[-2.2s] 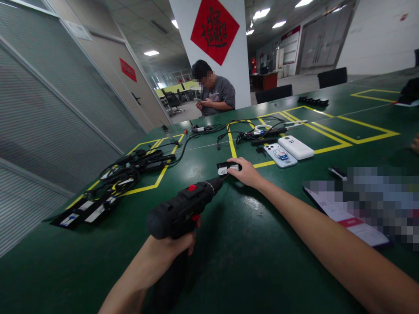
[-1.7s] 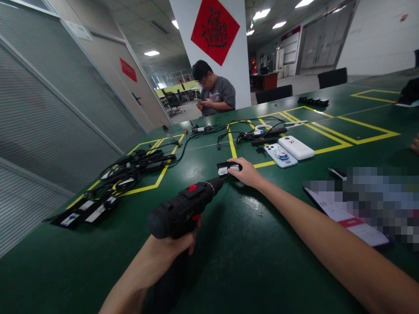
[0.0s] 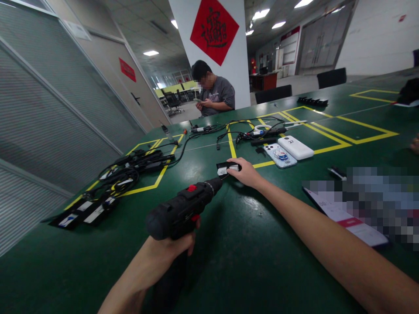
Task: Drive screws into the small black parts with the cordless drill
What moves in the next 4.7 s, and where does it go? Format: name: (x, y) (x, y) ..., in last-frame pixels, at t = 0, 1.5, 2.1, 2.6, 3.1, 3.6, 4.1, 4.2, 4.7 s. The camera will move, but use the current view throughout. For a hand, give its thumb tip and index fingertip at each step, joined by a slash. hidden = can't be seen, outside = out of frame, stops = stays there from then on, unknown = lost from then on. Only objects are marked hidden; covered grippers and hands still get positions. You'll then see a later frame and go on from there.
black and red cordless drill: (182, 213) (183, 213) (181, 216) (207, 231) (234, 247) stops

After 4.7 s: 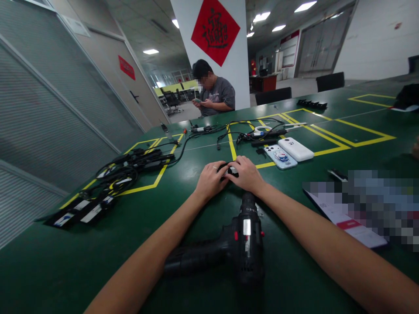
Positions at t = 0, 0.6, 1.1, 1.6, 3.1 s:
small black part with white label: (228, 170) (229, 170) (230, 169) (228, 168) (201, 175)
left hand: (228, 177)/(230, 167) (229, 177)/(230, 167) (230, 177)/(230, 168) (226, 173)/(226, 167) (205, 178)/(199, 169)
right hand: (227, 175)/(229, 167) (229, 174)/(230, 168) (230, 173)/(231, 169) (237, 162)/(233, 160) (244, 154)/(245, 159)

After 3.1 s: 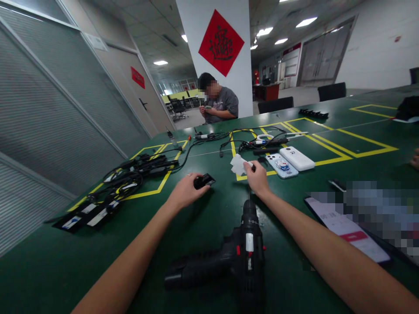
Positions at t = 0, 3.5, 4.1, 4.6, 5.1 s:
small black part with white label: (204, 181) hidden hidden hidden (105, 250)
right hand: (246, 163)/(246, 167) (236, 171)/(239, 169) (241, 168)/(238, 171) (238, 168)/(231, 161) (224, 186)/(213, 180)

